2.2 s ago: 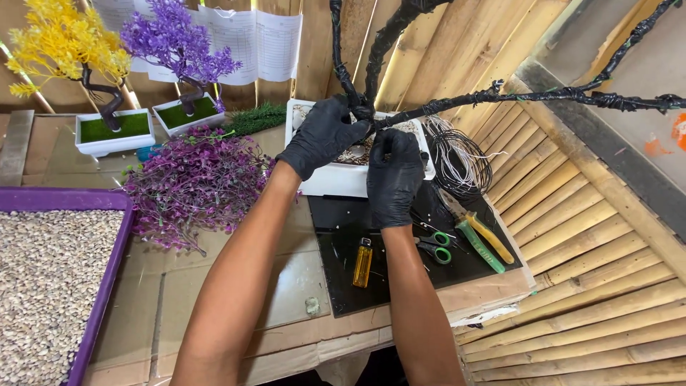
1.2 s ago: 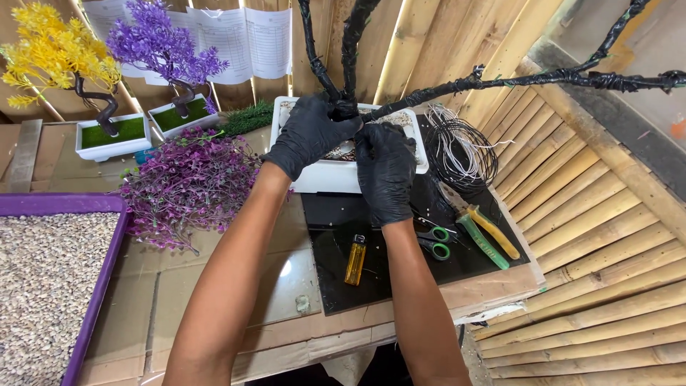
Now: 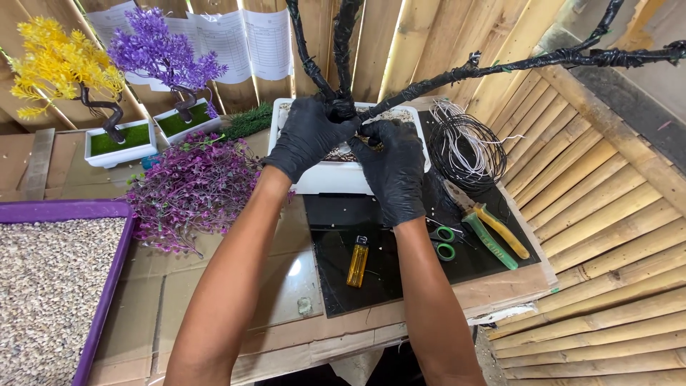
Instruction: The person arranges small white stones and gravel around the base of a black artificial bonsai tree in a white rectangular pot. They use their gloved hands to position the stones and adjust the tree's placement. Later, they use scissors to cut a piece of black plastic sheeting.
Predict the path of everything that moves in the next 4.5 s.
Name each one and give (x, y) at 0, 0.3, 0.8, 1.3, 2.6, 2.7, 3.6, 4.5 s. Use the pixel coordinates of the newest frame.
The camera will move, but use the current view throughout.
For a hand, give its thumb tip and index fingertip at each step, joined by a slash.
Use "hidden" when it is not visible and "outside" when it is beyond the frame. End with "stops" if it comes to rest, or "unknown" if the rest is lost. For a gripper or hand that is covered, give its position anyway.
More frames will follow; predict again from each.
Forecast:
yellow lighter: (358, 263) (358, 263) (358, 263) (358, 263) (358, 263) (358, 263) (358, 263) (402, 217)
right hand: (350, 137)/(361, 130) (355, 133)/(362, 131) (353, 136)/(365, 127) (352, 146)/(359, 140) (359, 127)/(364, 121) (362, 127)/(367, 120) (391, 184)/(386, 176) (401, 233)/(393, 210)

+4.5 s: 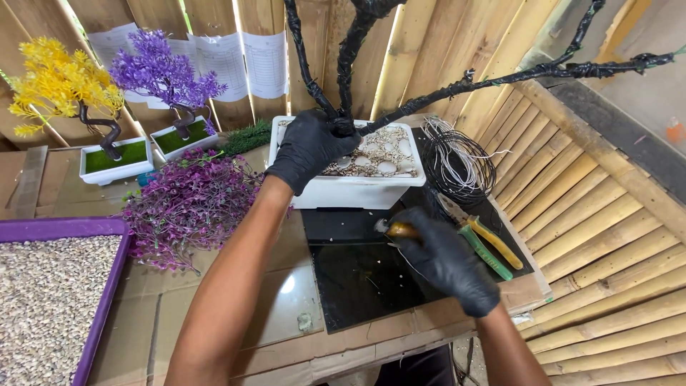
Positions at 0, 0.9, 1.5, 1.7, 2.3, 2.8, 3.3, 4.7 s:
yellow lighter: (399, 229) (418, 175) (370, 153) (370, 161) (375, 161) (406, 171) (403, 167) (386, 155)
left hand: (360, 139)/(342, 136) (362, 135)/(348, 133) (360, 138)/(346, 130) (360, 136)/(346, 129) (358, 135)/(350, 118) stops
right hand: (398, 245)/(389, 223) (397, 172)/(401, 164) (376, 156)/(371, 128) (372, 155)/(374, 134) (370, 159)/(363, 141) (384, 166)/(397, 169) (383, 161)/(394, 152) (364, 152)/(379, 140)

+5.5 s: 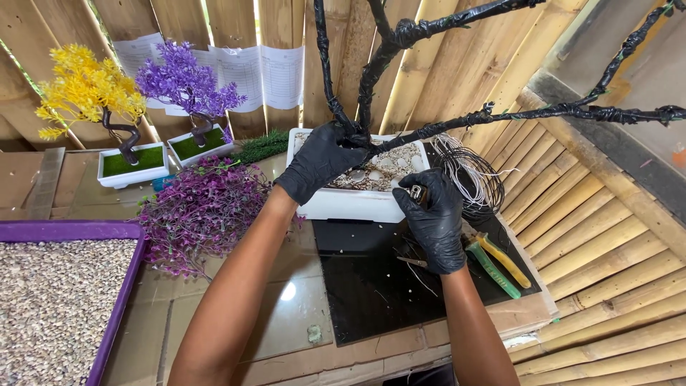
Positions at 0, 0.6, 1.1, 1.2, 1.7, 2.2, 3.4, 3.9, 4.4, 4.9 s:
yellow lighter: (418, 194) (422, 192) (381, 177) (388, 182) (385, 178) (389, 175) (456, 202) (424, 166) stops
left hand: (371, 155)/(368, 137) (374, 154)/(369, 138) (377, 153)/(369, 138) (375, 151)/(369, 136) (376, 153)/(370, 137) (376, 153)/(370, 137) (355, 145)/(346, 112) (339, 174)/(330, 139) (349, 187)/(335, 146) (348, 187)/(335, 148)
right hand: (395, 186)/(404, 181) (401, 185)/(418, 169) (379, 175)/(384, 162) (381, 178)/(387, 164) (386, 185)/(386, 163) (390, 177)/(392, 166) (445, 206)/(455, 198) (413, 168)/(423, 155) (413, 171)/(425, 157) (415, 171)/(428, 157)

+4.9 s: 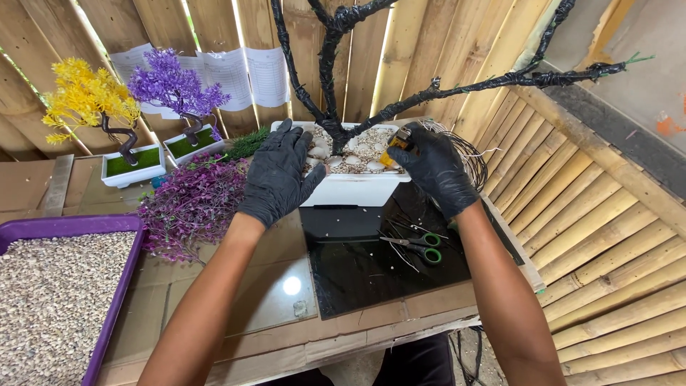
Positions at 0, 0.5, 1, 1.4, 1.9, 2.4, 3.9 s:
yellow lighter: (394, 149) (384, 145) (401, 145) (365, 244) stops
left hand: (324, 168)/(310, 133) (325, 166)/(312, 135) (326, 167)/(313, 137) (326, 169)/(321, 139) (325, 167)/(325, 138) (332, 179)/(324, 138) (341, 175)/(326, 134)
right hand: (386, 150)/(399, 137) (378, 143)/(389, 135) (392, 144)/(406, 134) (362, 245)/(360, 225) (383, 217)/(382, 209) (415, 171)/(413, 165) (402, 186)/(411, 164)

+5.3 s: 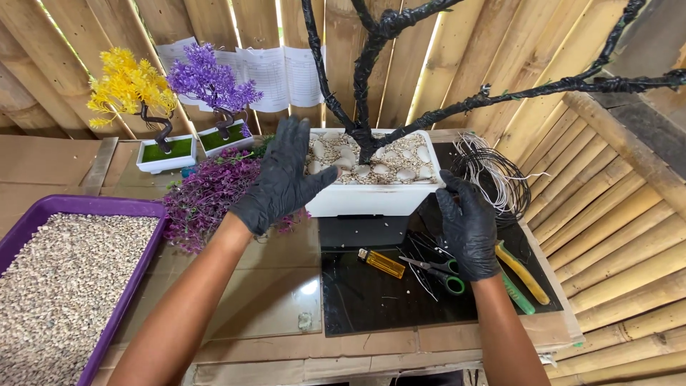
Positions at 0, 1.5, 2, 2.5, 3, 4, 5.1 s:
left hand: (336, 175)/(307, 121) (317, 139)/(321, 118) (316, 139)/(320, 120) (314, 147)/(317, 132) (314, 145)/(318, 129) (312, 145)/(315, 114) (309, 144)/(310, 104)
right hand: (436, 191)/(439, 173) (425, 196)/(449, 171) (429, 191)/(450, 172) (417, 217)/(423, 224) (396, 226)/(374, 215) (397, 224)/(395, 225) (390, 226)/(368, 206)

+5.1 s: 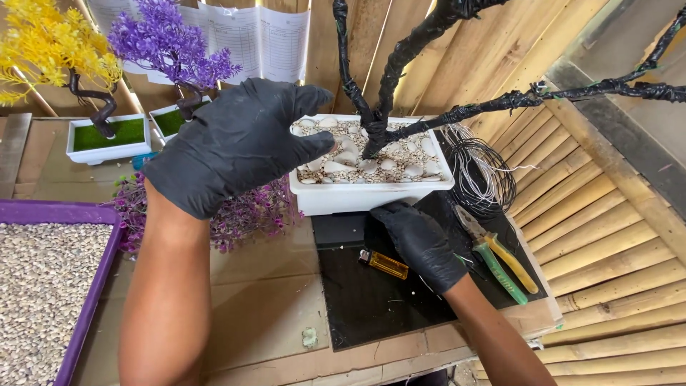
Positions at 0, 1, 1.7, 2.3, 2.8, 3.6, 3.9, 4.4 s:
right hand: (392, 227)/(369, 206) (375, 225)/(355, 212) (354, 238)/(349, 244) (353, 239)/(346, 242) (440, 153)/(441, 164) (444, 236)/(425, 228) (457, 240)/(433, 230) (452, 234)/(443, 230)

